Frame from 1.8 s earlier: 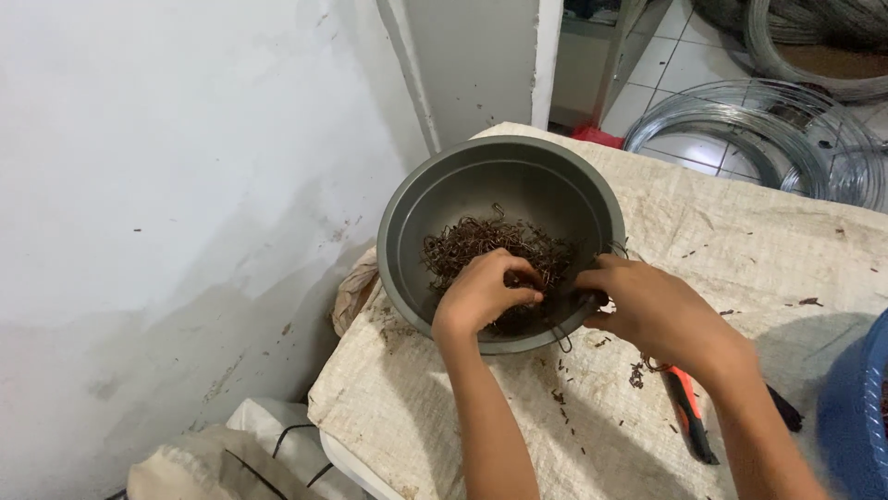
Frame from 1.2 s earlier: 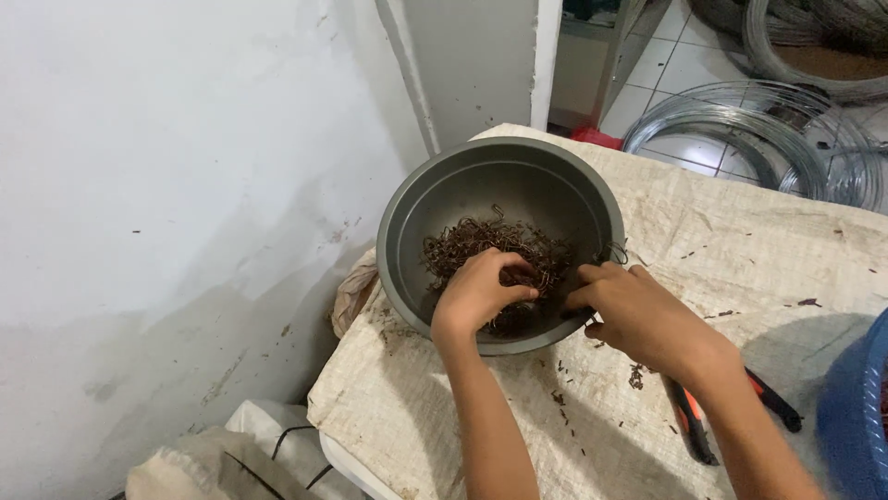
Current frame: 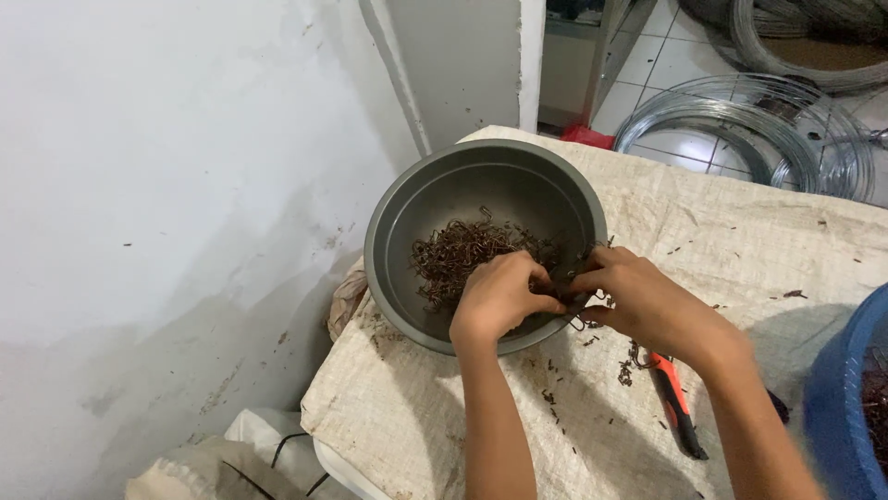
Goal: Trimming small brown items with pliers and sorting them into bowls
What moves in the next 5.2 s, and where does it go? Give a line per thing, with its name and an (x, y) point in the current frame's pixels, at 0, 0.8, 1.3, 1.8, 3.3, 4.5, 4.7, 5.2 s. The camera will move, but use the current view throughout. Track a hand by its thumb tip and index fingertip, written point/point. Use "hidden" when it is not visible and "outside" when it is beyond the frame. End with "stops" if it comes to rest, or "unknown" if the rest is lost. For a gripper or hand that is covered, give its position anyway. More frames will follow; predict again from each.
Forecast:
orange and black cutting pliers: (663, 358) (663, 358) (663, 358) (663, 358) (663, 358) (664, 336) (673, 333) (712, 319)
small brown wire hook: hidden hidden hidden hidden (677, 290) (658, 297) (659, 304) (675, 279)
left hand: (563, 308)/(547, 300) (552, 287)/(541, 265) (555, 283)/(546, 258) (553, 279)/(538, 256) (649, 321)/(649, 294) (646, 313)/(630, 307) (644, 313)/(624, 318) (649, 286)/(635, 284)
right hand: (583, 319)/(560, 298) (628, 276)/(603, 244) (603, 257)/(594, 246) (612, 270)/(600, 241) (700, 313)/(696, 281) (654, 402)/(710, 350) (683, 360)/(709, 351) (694, 383)/(696, 355)

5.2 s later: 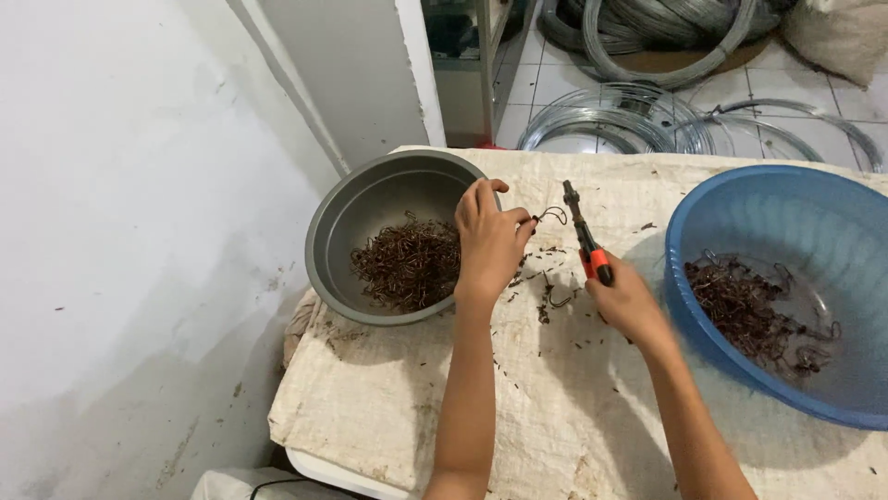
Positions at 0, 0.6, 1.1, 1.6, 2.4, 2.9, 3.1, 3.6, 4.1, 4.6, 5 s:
orange and black cutting pliers: (588, 246) (581, 236) (588, 235) (584, 226) (587, 221) (589, 216) (586, 219) (587, 225) (579, 238) (571, 238) (569, 238)
small brown wire hook: (549, 215) (540, 204) (544, 201) (546, 223) (563, 235) (558, 241) (559, 243) (549, 200) stops
left hand: (533, 224)/(525, 227) (530, 208)/(522, 211) (533, 210)/(523, 209) (538, 226)/(527, 227) (561, 230)/(552, 229) (558, 239)/(554, 235) (560, 237)/(554, 238) (550, 208)/(543, 214) (538, 203)/(534, 216) (536, 207)/(529, 220) (543, 204)/(537, 217)
right hand: (587, 296)/(588, 278) (581, 269)/(581, 269) (583, 266)/(578, 266) (583, 274)/(577, 258) (577, 257)/(568, 241) (582, 254)/(578, 237) (581, 265)/(569, 240) (591, 267)/(584, 218) (590, 267)/(588, 225) (577, 260)/(579, 222) (570, 258)/(566, 234)

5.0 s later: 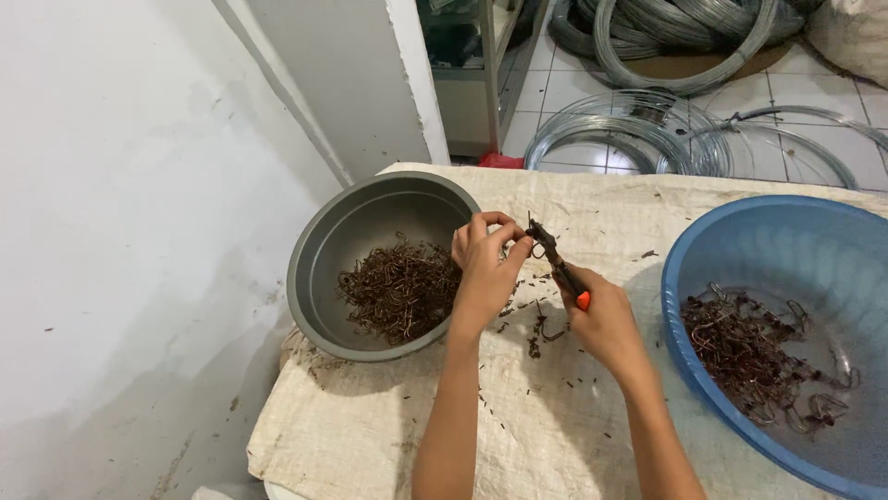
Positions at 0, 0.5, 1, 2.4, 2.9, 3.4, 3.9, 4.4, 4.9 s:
orange and black cutting pliers: (563, 271) (558, 268) (559, 271) (563, 272) (561, 268) (556, 272) (554, 271) (558, 275) (575, 292)
small brown wire hook: (533, 239) (530, 237) (522, 235) (528, 228) (522, 228) (522, 225) (520, 225) (520, 229) (540, 250)
left hand: (530, 241)/(525, 252) (526, 239)/(521, 250) (518, 237)/(515, 246) (517, 230)/(515, 233) (512, 231)/(509, 232) (512, 231)/(509, 232) (508, 229)/(508, 233) (507, 224)/(504, 226) (548, 256)/(539, 249)
right hand: (562, 295)/(559, 268) (560, 307)/(560, 282) (565, 311)/(559, 281) (575, 317)/(566, 296) (574, 314)/(564, 285) (572, 311)/(563, 280) (572, 316)/(562, 290) (573, 320)/(567, 298) (596, 329)/(596, 311)

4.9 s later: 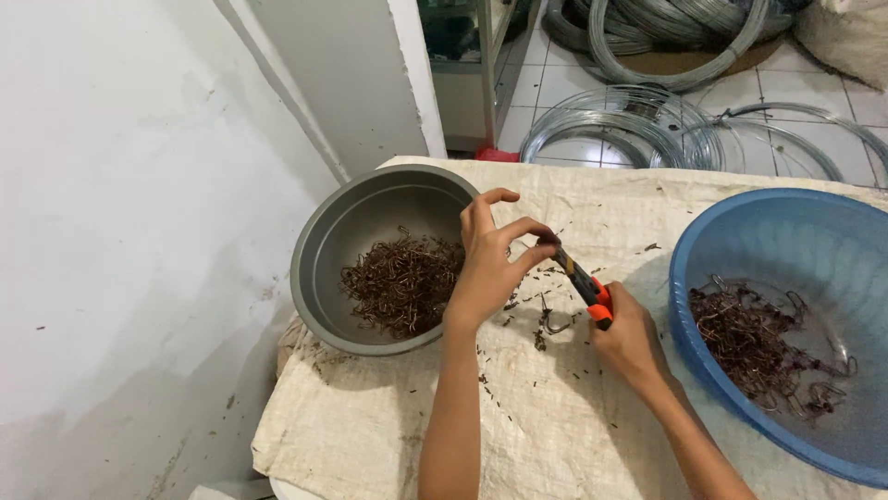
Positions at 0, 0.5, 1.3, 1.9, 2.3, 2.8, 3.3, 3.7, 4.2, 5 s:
orange and black cutting pliers: (583, 283) (598, 301) (571, 303) (582, 315) stops
small brown wire hook: (549, 242) (558, 259) (547, 265) (593, 276) (642, 280) hidden hidden hidden hidden hidden
left hand: (558, 248)/(548, 241) (565, 261)/(554, 258) (552, 260)/(539, 257) (595, 275)/(585, 279) (637, 280)/(626, 282) (613, 273)/(601, 262) (473, 272)/(457, 252) (471, 281)/(457, 262) (463, 284)/(457, 281) (460, 279)/(456, 284)
right hand: (599, 321)/(598, 303) (609, 339)/(618, 326) (569, 337)/(615, 317) (593, 299)/(592, 295) (633, 294)/(635, 292) (684, 294)/(711, 301) (574, 299)/(585, 298) (499, 263)/(503, 254) (483, 272)/(482, 267) (505, 268)/(499, 254)

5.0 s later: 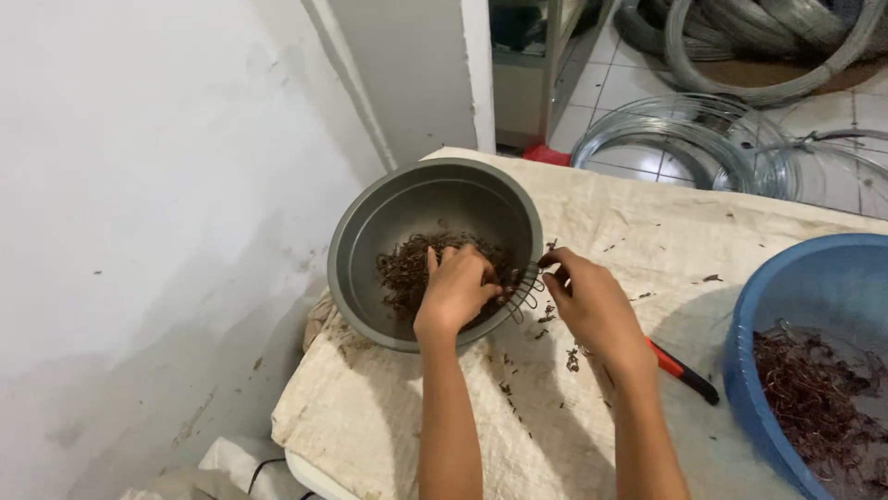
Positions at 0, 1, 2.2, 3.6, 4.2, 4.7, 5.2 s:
orange and black cutting pliers: (624, 347) (624, 347) (624, 347) (624, 347) (624, 347) (608, 334) (619, 328)
small brown wire hook: hidden (536, 277) (634, 285) (635, 288) (624, 281) (602, 288) (613, 296)
left hand: (498, 285)/(492, 289) (533, 254)/(520, 250) (634, 285)/(623, 279) (635, 279)/(626, 276) (625, 276)/(612, 271) (597, 282)/(586, 276) (606, 286)/(599, 280)
right hand: (547, 281)/(542, 265) (540, 275)/(540, 264) (626, 294)/(625, 282) (643, 285)/(636, 275) (653, 279)/(650, 274) (608, 351)/(632, 334) (636, 362)/(654, 354)

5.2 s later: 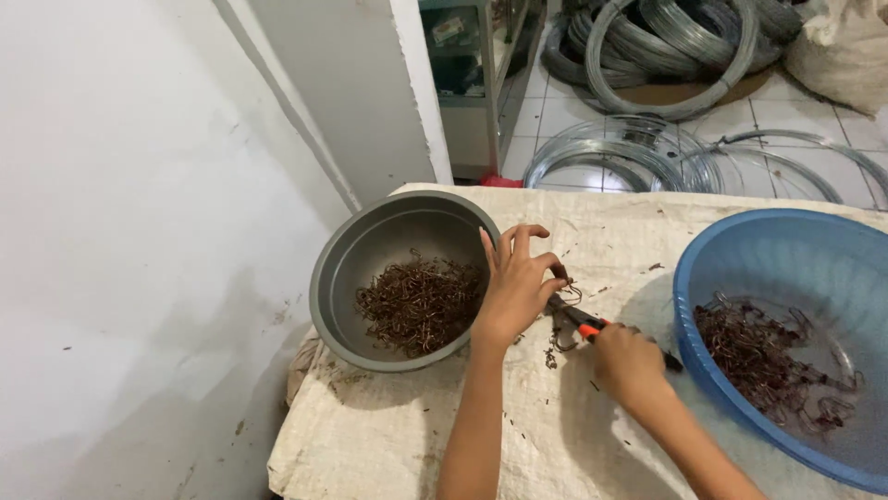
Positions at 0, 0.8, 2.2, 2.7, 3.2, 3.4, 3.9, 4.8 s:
orange and black cutting pliers: (586, 324) (608, 294) (608, 301) (603, 310) (598, 304) stops
small brown wire hook: (572, 290) (553, 283) (555, 258) (566, 260) (571, 258) stops
left hand: (565, 283)/(557, 279) (546, 274)/(538, 274) (552, 254)/(546, 254) (562, 256)/(559, 251) (565, 254)/(563, 252) (570, 254)/(562, 249) (566, 255)/(560, 249) (574, 251)/(567, 250)
right hand: (607, 353)/(621, 343) (611, 332)/(619, 334) (612, 348)/(614, 309) (607, 350)/(602, 322) (612, 353)/(596, 318) (605, 347)/(597, 311) (601, 339)/(593, 308) (597, 338)/(594, 328)

